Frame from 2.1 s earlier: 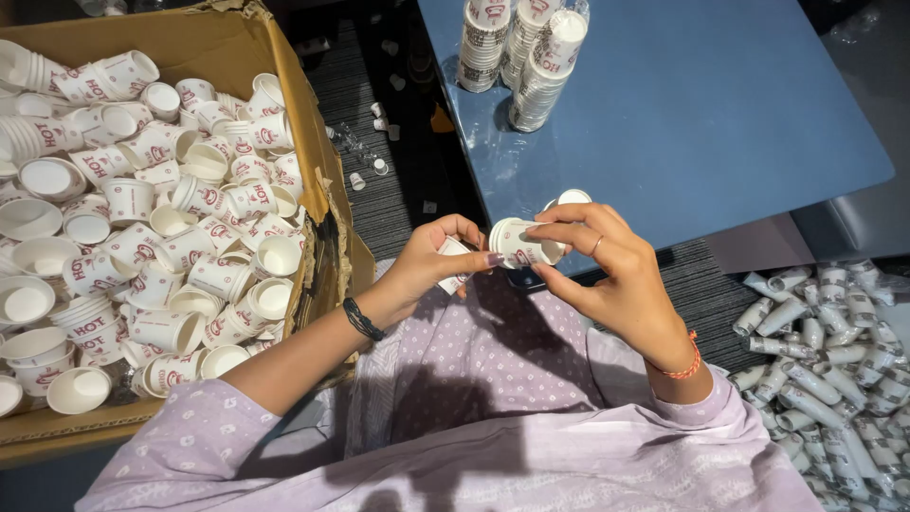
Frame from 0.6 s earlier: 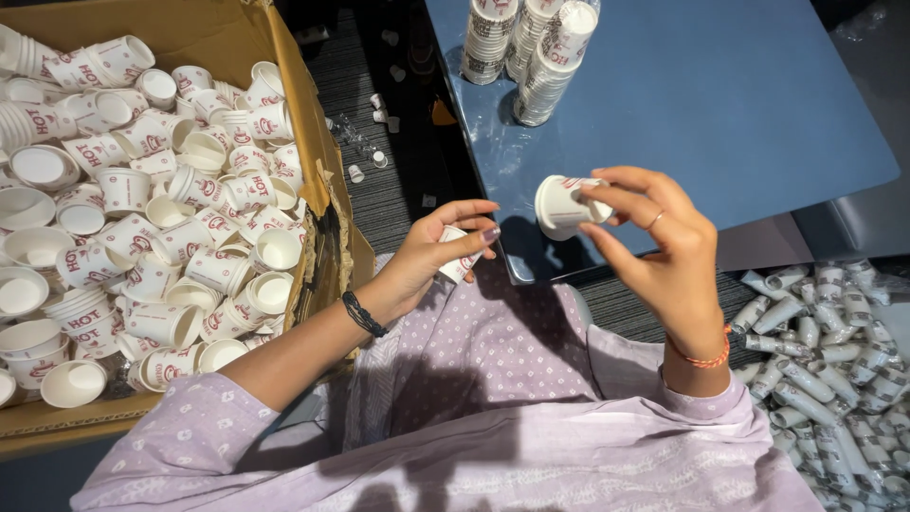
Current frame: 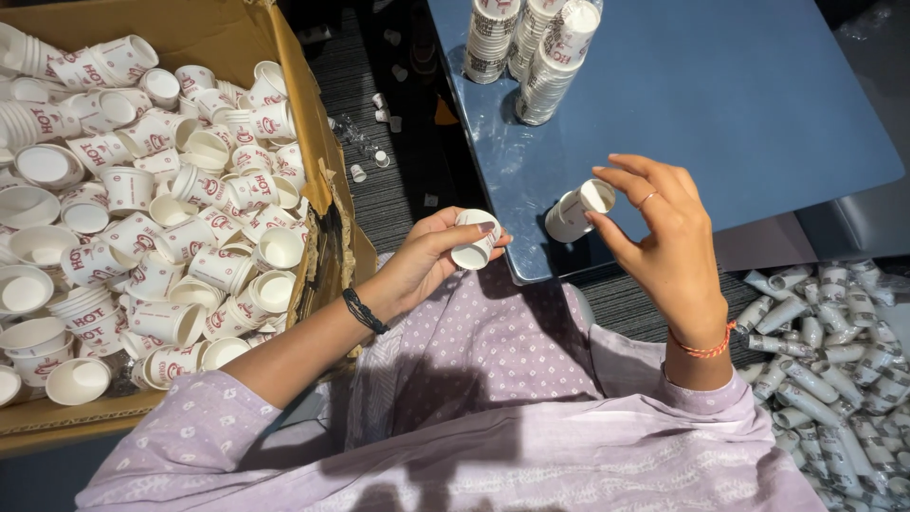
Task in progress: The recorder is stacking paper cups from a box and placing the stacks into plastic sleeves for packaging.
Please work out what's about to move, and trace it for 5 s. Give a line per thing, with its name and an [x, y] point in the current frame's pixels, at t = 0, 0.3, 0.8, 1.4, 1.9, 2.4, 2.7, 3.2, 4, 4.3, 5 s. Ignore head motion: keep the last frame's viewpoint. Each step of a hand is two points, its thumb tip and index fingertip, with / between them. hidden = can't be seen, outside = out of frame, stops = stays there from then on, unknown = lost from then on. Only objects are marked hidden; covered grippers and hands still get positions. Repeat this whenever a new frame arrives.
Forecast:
plastic-sleeved stack of paper cups: [557, 61] [557, 61] [557, 61] [557, 61] [547, 72] [568, 41] [564, 38] [429, 85] stops
white printed paper cup: [473, 238] [495, 272] [594, 199] [544, 174] stops
left hand: [481, 225]/[490, 219] [482, 241]/[494, 256] [487, 224]/[517, 256] [492, 233]/[517, 257] [499, 240]/[522, 258] [502, 246]/[522, 259] [510, 239]/[529, 250] [275, 78]/[277, 84] [40, 136]/outside [57, 148]/[29, 162] unknown
right hand: [591, 214]/[599, 171] [493, 304]/[474, 264] [574, 217]/[590, 163] [564, 217]/[580, 144] [537, 122]/[587, 53] [565, 68]/[603, 38] [573, 77]/[615, 27] [603, 164]/[627, 129] [585, 170]/[609, 136] [588, 167]/[611, 133] [588, 163]/[607, 131]

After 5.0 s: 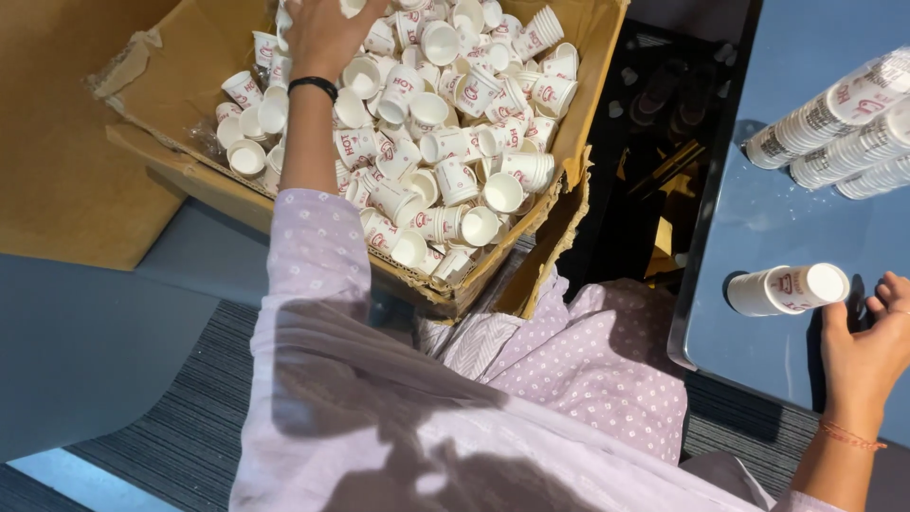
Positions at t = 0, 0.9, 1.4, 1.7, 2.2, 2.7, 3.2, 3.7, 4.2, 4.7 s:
white printed paper cup: hidden hidden hidden hidden hidden [469, 15] [751, 302] [881, 342] [829, 281] [831, 290]
white printed paper cup: hidden hidden hidden hidden hidden hidden hidden [729, 276] [727, 275] [739, 304]
small bunch of nested paper cups: hidden hidden hidden hidden [504, 124] [436, 56] [671, 309] [668, 300] [666, 296] [671, 317]
right hand: [833, 306]/[885, 289] [839, 303]/[890, 288] [840, 305]/[883, 293] [844, 307]/[885, 294] [845, 309]/[886, 290] [868, 313]/[906, 300] [753, 342]/[831, 296] [814, 362]/[881, 331] [803, 297]/[884, 266] [726, 335]/[771, 303]

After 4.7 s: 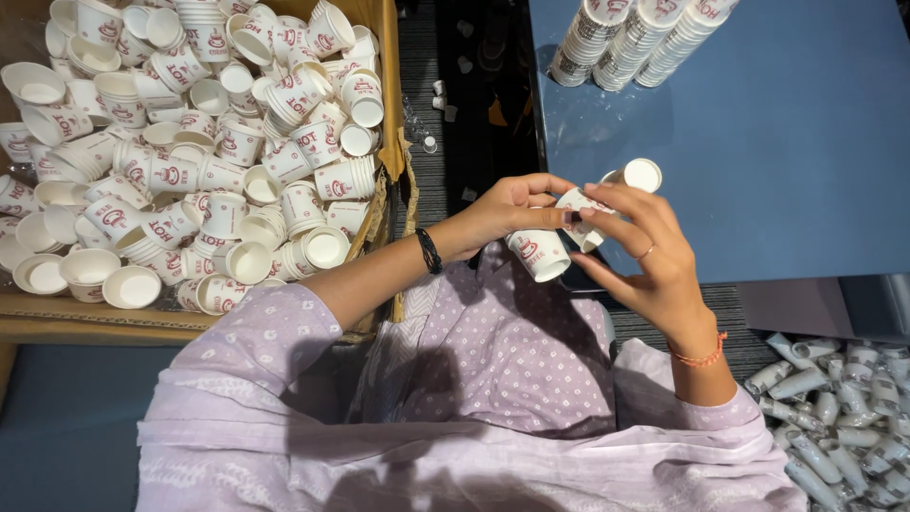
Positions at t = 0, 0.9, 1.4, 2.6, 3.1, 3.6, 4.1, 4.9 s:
white printed paper cup: [583, 218] [654, 163] [630, 175] hidden hidden hidden hidden hidden
small bunch of nested paper cups: [539, 252] [528, 231] [537, 250] [538, 242] [531, 229] [532, 243] [523, 235] [537, 245]
white printed paper cup: hidden hidden hidden hidden [664, 195] [632, 169] [632, 169] hidden
white printed paper cup: hidden hidden hidden hidden hidden hidden [584, 230] [631, 160]
left hand: [565, 212]/[582, 196] [549, 180]/[548, 221] [559, 203]/[566, 227] [556, 197]/[549, 234] [543, 188]/[542, 221] [553, 196]/[545, 236] [547, 194]/[546, 227] [558, 210]/[556, 236]
right hand: [583, 249]/[599, 208] [643, 184]/[678, 155] [530, 295]/[558, 240] [544, 281]/[567, 225] [632, 223]/[680, 212] [623, 222]/[644, 191] [584, 259]/[609, 240] [610, 230]/[626, 203]

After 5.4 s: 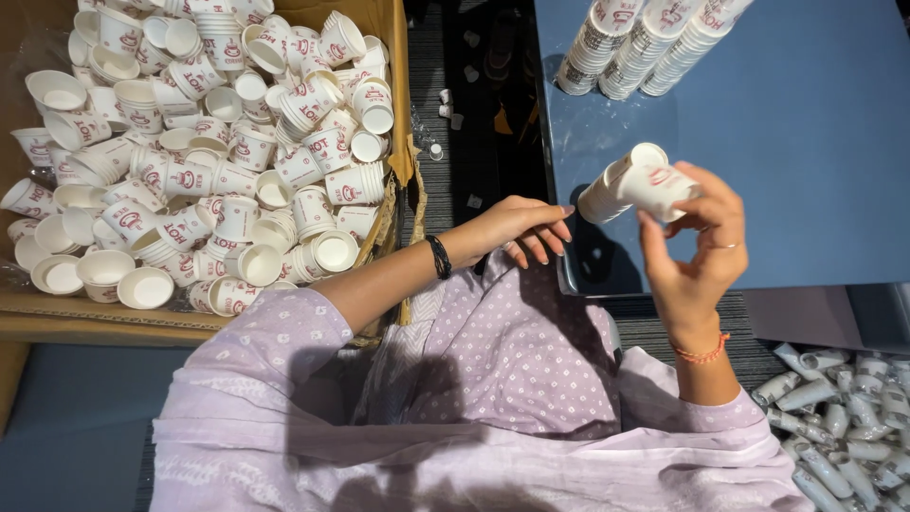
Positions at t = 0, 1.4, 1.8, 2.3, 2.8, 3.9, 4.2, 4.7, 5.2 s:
small bunch of nested paper cups: [660, 189] [642, 166] [642, 166] [642, 166] [642, 166] [642, 166] [642, 166] hidden hidden
white printed paper cup: hidden hidden hidden hidden hidden [592, 262] [717, 179] [667, 158] [638, 161]
small bunch of nested paper cups: hidden hidden hidden hidden [373, 137] [496, 283] [488, 255] [503, 272] [525, 261]
left hand: [568, 208]/[563, 241] [557, 194]/[562, 206] [370, 158]/[351, 120] [378, 169]/[386, 110] [357, 158]/[379, 115] [558, 263]/[559, 262] [544, 222]/[526, 249] [549, 244]/[524, 270] [549, 224]/[539, 258]
right hand: [636, 212]/[678, 202] [707, 191]/[740, 165] [718, 197]/[761, 161] [707, 199]/[756, 161] [711, 196]/[761, 160] [588, 290]/[596, 235] [682, 197]/[737, 167] [640, 177]/[688, 135] [650, 175]/[714, 126]

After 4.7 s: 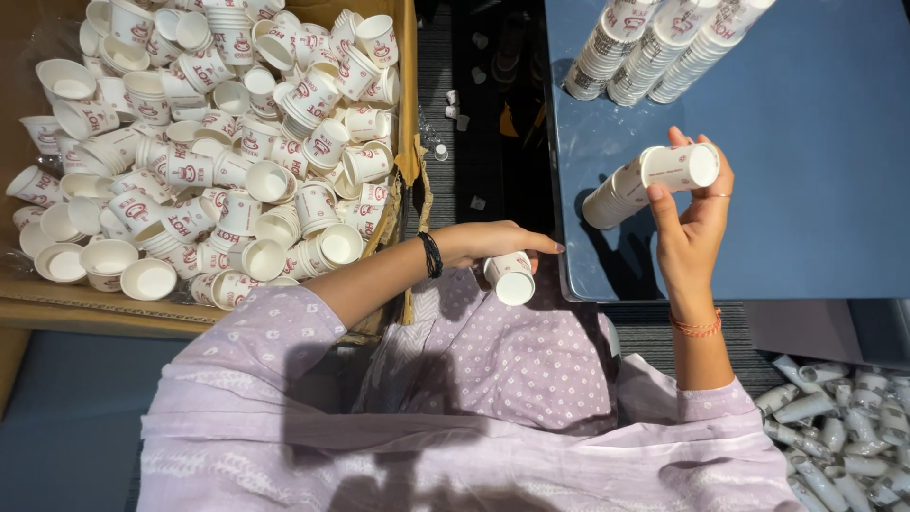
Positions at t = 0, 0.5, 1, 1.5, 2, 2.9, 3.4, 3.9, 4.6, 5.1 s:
white printed paper cup: [680, 168] [651, 170] [651, 170] [651, 170] hidden hidden hidden hidden hidden hidden
small bunch of nested paper cups: [510, 276] [532, 265] [539, 250] [536, 245] [542, 270] [564, 236] [583, 247] [634, 324] hidden hidden
white printed paper cup: hidden hidden hidden [698, 182] [658, 171] [658, 171] hidden hidden hidden hidden
white printed paper cup: hidden hidden hidden hidden hidden [697, 189] [665, 176] stops
left hand: [557, 249]/[531, 274] [557, 229]/[546, 263] [553, 209]/[550, 256] [542, 214]/[541, 242] [564, 243]/[541, 263] [561, 223]/[564, 220] [566, 225]/[574, 228] [570, 245]/[549, 249] [554, 235]/[539, 237] [560, 243]/[545, 244]
right hand: [651, 185]/[699, 145] [661, 184]/[727, 137] [543, 284]/[568, 234] [678, 202]/[715, 193] [684, 187]/[700, 174] [670, 213]/[717, 201] [678, 203]/[691, 184] [609, 324]/[637, 250] [545, 337]/[578, 312] [534, 336]/[569, 313]

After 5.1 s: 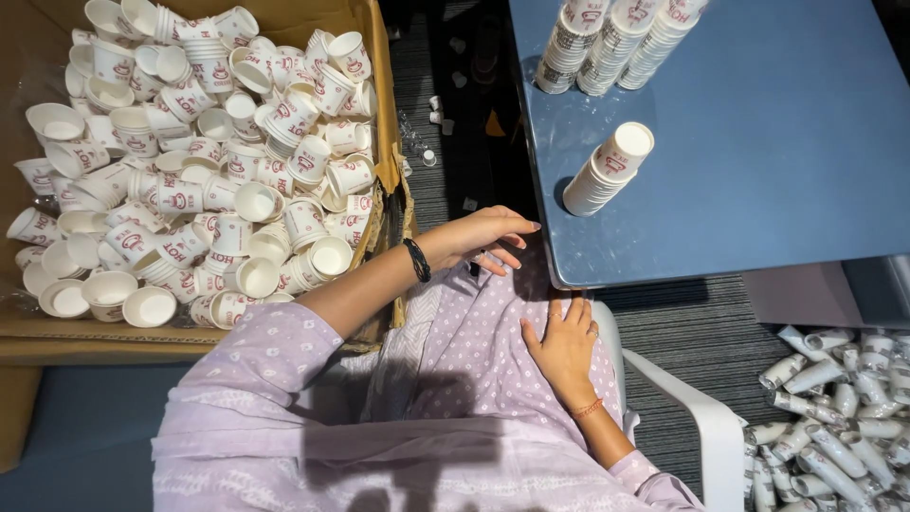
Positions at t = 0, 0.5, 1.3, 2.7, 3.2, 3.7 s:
white printed paper cup: hidden hidden [314, 89] [660, 136] [642, 147] [642, 147]
left hand: [536, 225]/[524, 229] [507, 175]/[513, 184] [327, 112]/[306, 80] [516, 298]/[543, 255] [524, 281]/[542, 245] [536, 229]/[539, 223]
right hand: [524, 322]/[558, 297] [525, 325]/[557, 300] [531, 326]/[564, 291] [623, 166]/[692, 124] [636, 178]/[686, 143] [620, 225]/[631, 210]

